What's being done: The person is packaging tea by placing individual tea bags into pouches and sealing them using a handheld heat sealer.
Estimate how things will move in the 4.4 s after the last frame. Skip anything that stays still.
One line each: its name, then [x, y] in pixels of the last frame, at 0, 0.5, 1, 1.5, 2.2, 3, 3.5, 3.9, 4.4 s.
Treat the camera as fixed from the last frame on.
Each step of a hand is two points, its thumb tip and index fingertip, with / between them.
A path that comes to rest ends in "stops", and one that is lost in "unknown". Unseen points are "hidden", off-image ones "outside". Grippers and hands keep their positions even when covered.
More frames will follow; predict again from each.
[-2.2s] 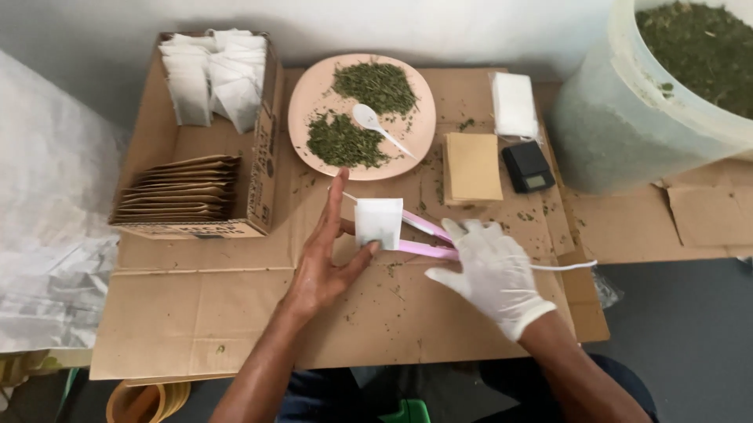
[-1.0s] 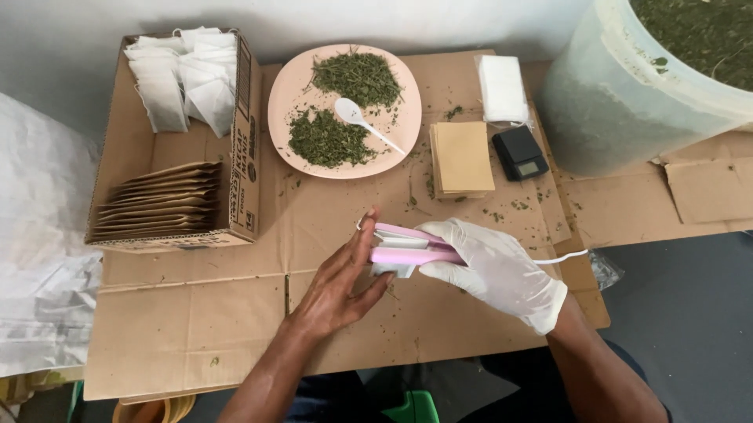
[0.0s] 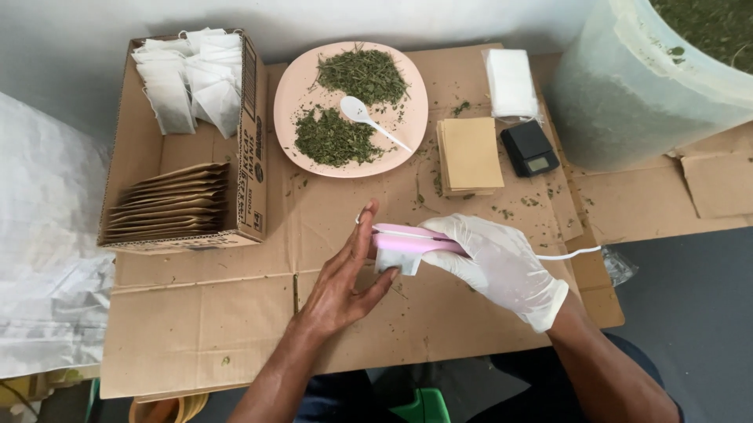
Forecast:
pink handheld heat sealer: [426, 242] [425, 244] [422, 250] [418, 253] [415, 254] [416, 253] stops
white tea bag with string: [399, 255] [397, 259] [397, 260] [393, 260] stops
left hand: [394, 274]/[369, 212] [395, 278]/[365, 213] [396, 287]/[368, 219] [398, 280]/[370, 210] [395, 271]/[369, 207] [395, 271]/[368, 203] [393, 269]/[361, 201] [391, 267]/[357, 200] [389, 270]/[355, 206]
right hand: [431, 258]/[430, 225] [433, 263]/[427, 228] [436, 270]/[434, 236] [431, 274]/[430, 243] [425, 265]/[416, 245] [427, 261]/[412, 251] [424, 267]/[419, 238] [421, 267]/[416, 234] [425, 271]/[423, 234]

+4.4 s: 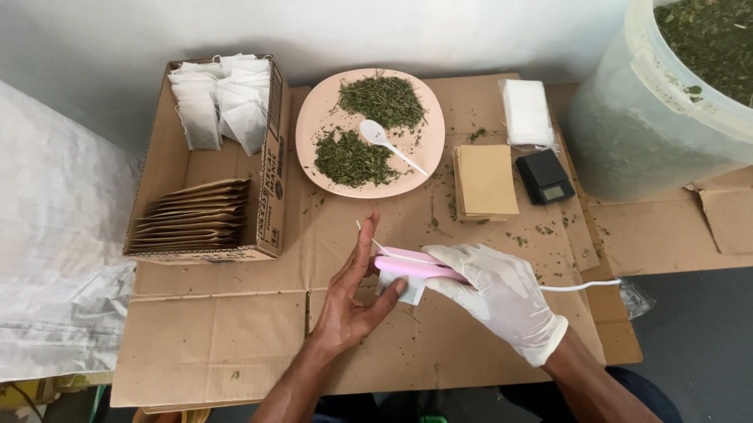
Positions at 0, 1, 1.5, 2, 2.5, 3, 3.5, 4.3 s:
right hand: [437, 291]/[435, 254] [435, 280]/[431, 254] [433, 277]/[429, 250] [428, 273]/[424, 246] stops

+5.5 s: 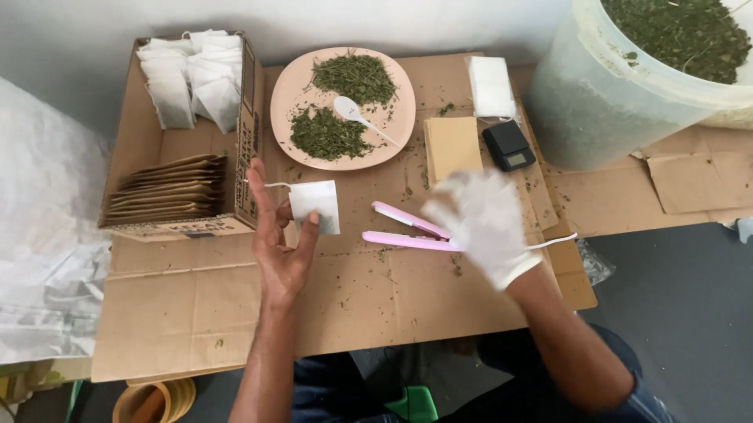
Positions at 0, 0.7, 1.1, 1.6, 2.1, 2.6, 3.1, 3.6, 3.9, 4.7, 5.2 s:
white tea bag with string: [314, 207] [320, 212] [321, 212] [319, 211] [403, 241] [400, 244] [423, 204] [406, 217] [402, 222] [425, 251] [426, 240]
brown kraft paper pouch: [454, 148] [454, 148] [452, 150] [403, 181] [395, 224] [387, 264] [361, 242] [380, 239] [389, 242] [398, 241] [403, 246]
left hand: [314, 215]/[248, 171] [318, 220]/[255, 173] [320, 220]/[258, 173] [319, 217]/[251, 140] [396, 245]/[393, 160] [395, 245]/[396, 165] [359, 230]/[329, 151] [365, 223]/[348, 148] [376, 225]/[385, 170] [405, 257]/[419, 219] [402, 264]/[422, 227]
right hand: [425, 211]/[436, 192] [459, 176]/[459, 170] [480, 156]/[484, 170] [439, 190]/[461, 215] [426, 233]/[406, 224] [412, 237]/[414, 242] [436, 198]/[436, 170] [410, 228]/[401, 214] [404, 241]/[395, 234] [413, 230]/[418, 241] [420, 241]/[421, 234]

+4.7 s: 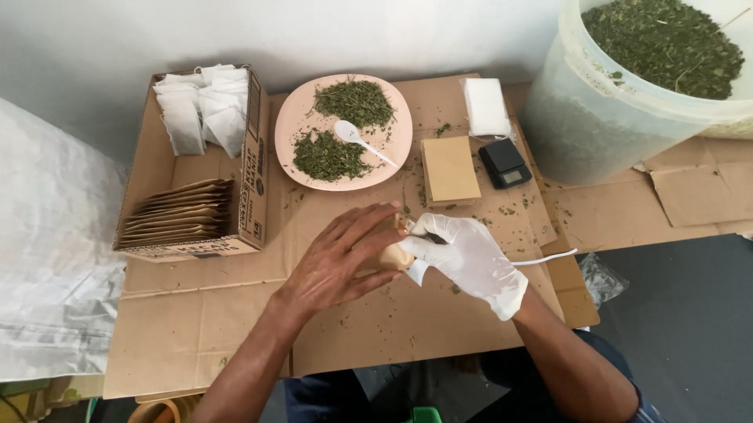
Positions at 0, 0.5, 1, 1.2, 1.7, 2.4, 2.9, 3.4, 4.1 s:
white tea bag with string: [415, 263] [418, 253] hidden hidden hidden hidden hidden hidden [348, 220]
brown kraft paper pouch: [388, 254] [395, 259] [392, 262] [390, 259] [390, 268] [391, 276] [396, 263] [373, 233] [341, 244]
left hand: [399, 269]/[409, 232] [396, 276]/[413, 239] [397, 284]/[415, 239] [390, 284]/[402, 221] [401, 305]/[406, 242] [399, 304]/[404, 240] [408, 287]/[410, 226] [394, 253]/[373, 208] [367, 261]/[335, 216]
right hand: [403, 243]/[409, 253] [412, 253]/[414, 247] [410, 252]/[408, 244] [399, 257]/[402, 246] [410, 269]/[411, 266] [409, 268]/[404, 257] [407, 248]/[399, 227] [378, 240]/[366, 208] [360, 223]/[352, 212]

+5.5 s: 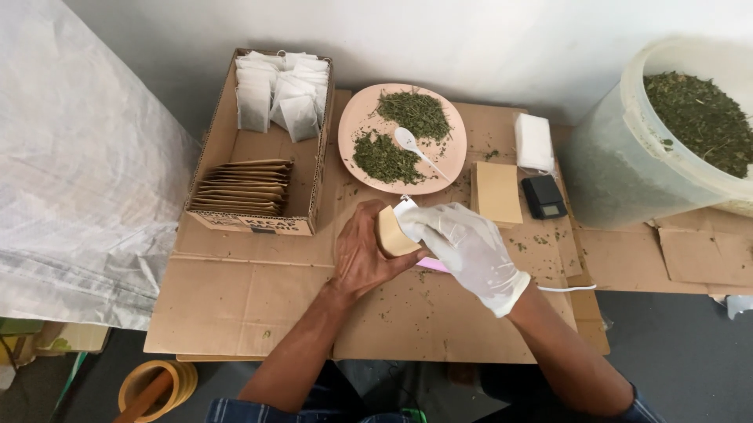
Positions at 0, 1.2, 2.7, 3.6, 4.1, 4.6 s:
white tea bag with string: [407, 217] [416, 236] hidden hidden hidden hidden
brown kraft paper pouch: [395, 233] [401, 238] [405, 226] [411, 231] [395, 226] [377, 217]
left hand: [423, 252]/[387, 206] [419, 249]/[397, 215] [394, 231]/[362, 175] [373, 219]/[382, 208] [367, 218]/[370, 211] [349, 212]/[355, 205]
right hand: [415, 232]/[406, 220] [424, 252]/[414, 233] [415, 256]/[398, 230] [425, 253]/[404, 240] [428, 242]/[407, 231] [460, 231]/[452, 196]

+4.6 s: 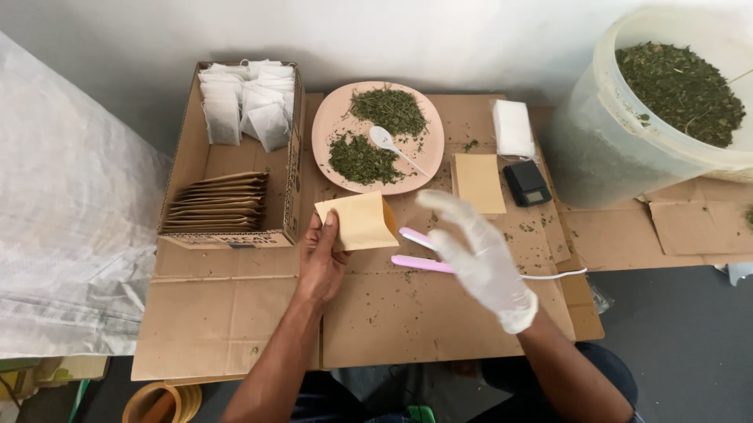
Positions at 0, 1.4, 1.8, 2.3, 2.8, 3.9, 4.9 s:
pink handheld heat sealer: [434, 254] [434, 254] [434, 254] [434, 254] [434, 254] [455, 240] [442, 232]
brown kraft paper pouch: [358, 222] [385, 277] [392, 280] [393, 277] [401, 262] [383, 238] [399, 248]
left hand: [329, 220]/[335, 212] [380, 248]/[384, 245] [379, 246]/[384, 239] [380, 247]/[382, 243] [396, 275]/[398, 257] [382, 244]/[380, 237] [376, 233]/[394, 234]
right hand: [428, 236]/[419, 200] [401, 247]/[400, 247] [403, 251]/[405, 256] [404, 251]/[403, 251] [422, 247]/[421, 246] [434, 266]/[445, 223] [428, 248]/[431, 224]

